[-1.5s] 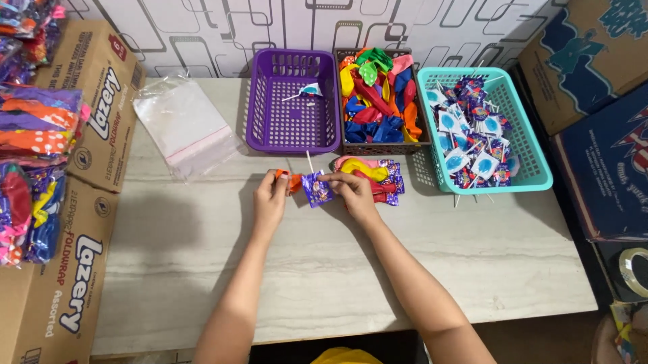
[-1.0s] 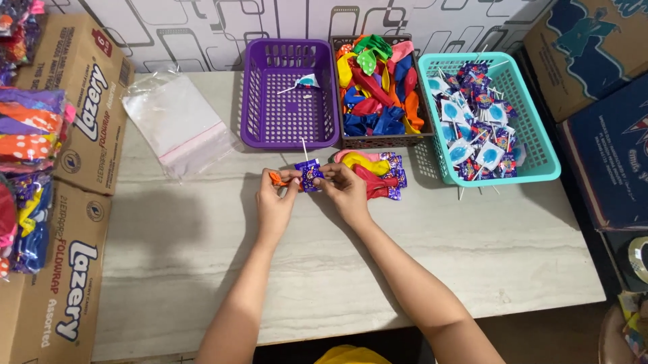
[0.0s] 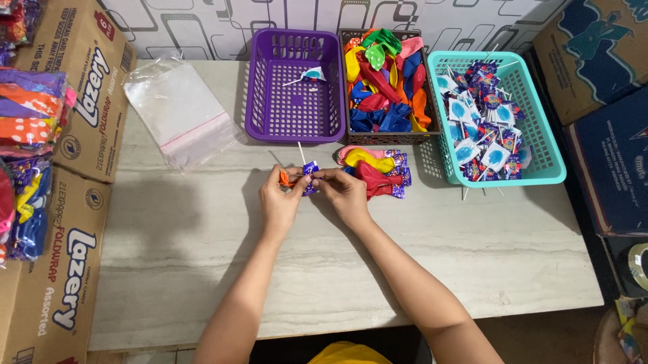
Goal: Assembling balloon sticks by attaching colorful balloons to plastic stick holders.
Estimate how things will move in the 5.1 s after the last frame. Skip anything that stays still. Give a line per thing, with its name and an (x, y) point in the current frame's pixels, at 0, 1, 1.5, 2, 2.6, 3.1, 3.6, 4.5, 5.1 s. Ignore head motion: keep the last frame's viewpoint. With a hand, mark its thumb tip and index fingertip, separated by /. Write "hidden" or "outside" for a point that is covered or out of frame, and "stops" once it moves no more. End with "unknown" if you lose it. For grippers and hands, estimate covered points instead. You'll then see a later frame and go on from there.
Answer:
orange balloon: (285, 179) (279, 176) (278, 176) (284, 172) (254, 165) (283, 173) (285, 175) (284, 162) (298, 157)
purple-wrapped lollipop with white stick: (309, 176) (312, 177) (316, 179) (326, 174) (327, 175) (314, 190) (315, 189) (314, 190) (320, 195)
left hand: (309, 175)/(289, 185) (304, 173)/(291, 173) (306, 175)/(291, 176) (293, 181)/(276, 160) (261, 172)/(262, 167) (282, 173)/(281, 174) (285, 175)/(285, 172) (295, 176)/(304, 174) (300, 183)/(314, 178)
right hand: (311, 182)/(313, 174) (310, 186)/(312, 175) (310, 184)/(313, 171) (323, 178)/(323, 175) (320, 180)/(321, 177) (313, 192)/(312, 195) (316, 191)/(316, 194) (311, 190)/(312, 192) (318, 182)/(314, 180)

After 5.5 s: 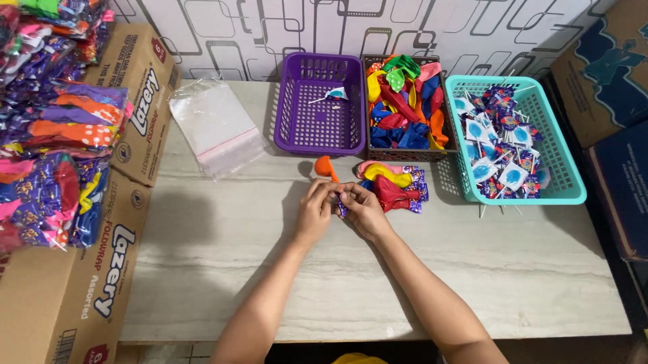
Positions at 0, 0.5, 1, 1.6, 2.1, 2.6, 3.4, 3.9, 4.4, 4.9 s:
orange balloon: (325, 167) (330, 164) (330, 165) (335, 163) (344, 172) (342, 173) (338, 170) (329, 169) (315, 188) (312, 185)
purple-wrapped lollipop with white stick: (340, 205) (342, 202) (343, 200) (344, 197) (341, 198) (340, 199) (338, 197) (338, 197) (346, 208) (355, 190)
left hand: (331, 189)/(342, 192) (332, 189)/(335, 186) (334, 191)/(332, 182) (348, 210)/(339, 183) (346, 207)/(339, 186) (344, 204)/(337, 185) (343, 200)/(334, 186) (342, 203)/(332, 193) (311, 177)/(303, 155) (310, 180)/(309, 174)
right hand: (339, 192)/(335, 188) (337, 195)/(342, 182) (340, 192)/(348, 181) (341, 189)/(347, 178) (342, 189)/(343, 187) (345, 192)/(344, 195) (341, 194)/(343, 189) (339, 194)/(338, 186) (343, 197)/(338, 193) (349, 196)/(350, 180)

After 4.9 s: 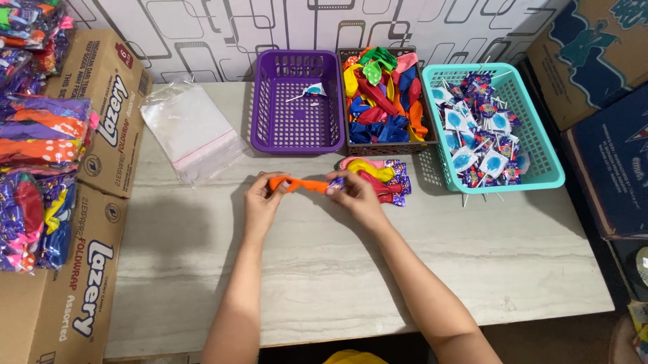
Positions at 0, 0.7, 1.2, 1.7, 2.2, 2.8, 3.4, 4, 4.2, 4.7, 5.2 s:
orange balloon: (294, 184) (369, 174) (354, 173) stops
purple-wrapped lollipop with white stick: (335, 186) (399, 172) stops
red balloon: (376, 95) (376, 95) (376, 95) (378, 103) (352, 93) (259, 96) (250, 110) (295, 193) stops
blue, white and purple wrapped lollipop: (314, 90) (314, 90) (314, 90) (314, 90) (311, 91) (307, 92) (306, 108) (321, 177) (324, 179) (326, 185) (323, 187)
left hand: (288, 180)/(287, 174) (350, 178)/(353, 169) (356, 111)/(360, 105) (360, 99)/(366, 95) (336, 92)/(336, 84) (265, 91)/(262, 91) (242, 104)/(247, 96) (312, 179)/(313, 173) (317, 185)/(317, 180) stops
right hand: (328, 193)/(328, 177) (390, 172)/(406, 165) (392, 118)/(390, 110) (392, 111)/(392, 106) (373, 98)/(374, 87) (307, 101)/(305, 96) (300, 117)/(302, 98) (322, 187)/(329, 171) (327, 185)/(329, 173) (323, 190)/(326, 183) (321, 190)/(322, 184)

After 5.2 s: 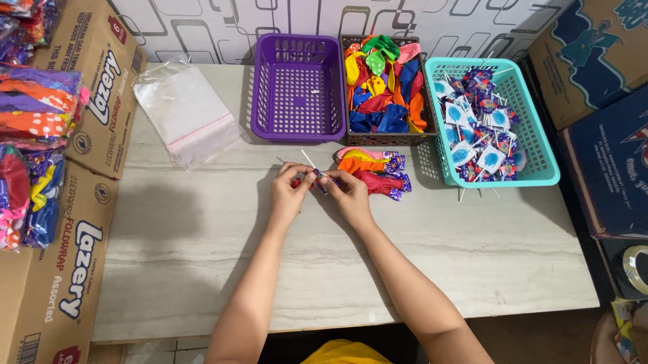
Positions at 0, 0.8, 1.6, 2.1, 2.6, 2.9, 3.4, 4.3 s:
red balloon: (296, 183) (285, 170) (298, 209) (293, 179) (290, 185) (309, 188) (310, 172) (319, 152)
blue, white and purple wrapped lollipop: (321, 178) (339, 174) (344, 175) (339, 185) (334, 191) (334, 192) (340, 184) (327, 180)
left hand: (315, 172)/(314, 171) (289, 186)/(294, 150) (308, 222)/(309, 206) (288, 182)/(293, 179) (300, 187)/(301, 184) (315, 193)/(314, 190) (312, 176)/(301, 164) (332, 189)/(325, 169)
right hand: (320, 180)/(320, 174) (334, 175)/(338, 176) (341, 174)/(344, 178) (332, 187)/(336, 187) (324, 194)/(328, 192) (319, 195)/(322, 190) (322, 184)/(327, 173) (334, 176)/(334, 169)

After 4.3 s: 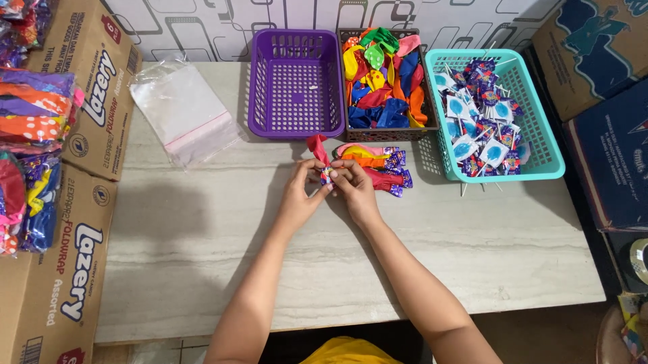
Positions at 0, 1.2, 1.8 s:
red balloon: (317, 149) (330, 153) (317, 153)
left hand: (331, 186)/(323, 166) (320, 181)/(316, 168) (316, 175)/(316, 173)
right hand: (332, 173)/(333, 165) (326, 179)/(325, 177) (326, 181)/(324, 173)

